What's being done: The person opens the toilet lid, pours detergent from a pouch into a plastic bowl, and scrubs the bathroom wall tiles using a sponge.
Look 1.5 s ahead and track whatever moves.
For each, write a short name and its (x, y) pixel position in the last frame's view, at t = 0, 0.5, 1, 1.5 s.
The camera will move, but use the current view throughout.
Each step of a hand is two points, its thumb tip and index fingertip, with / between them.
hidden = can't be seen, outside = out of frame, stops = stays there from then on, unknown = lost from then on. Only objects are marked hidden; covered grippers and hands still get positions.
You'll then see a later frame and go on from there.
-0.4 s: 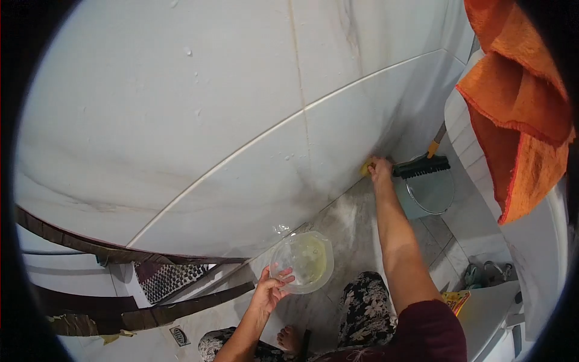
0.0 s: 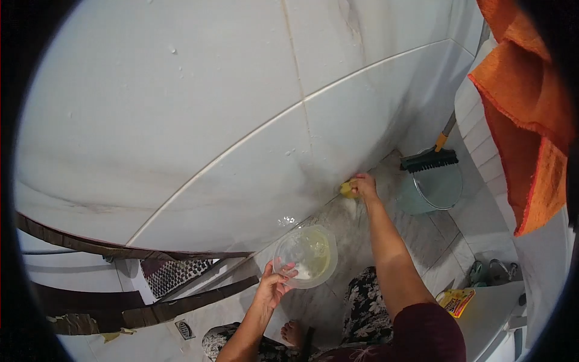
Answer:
yellow sponge: (347, 189) (353, 216) (350, 183) (427, 74)
right hand: (353, 181)/(354, 177) (354, 216)/(354, 209) (347, 180)/(345, 180) (412, 86)/(416, 83)

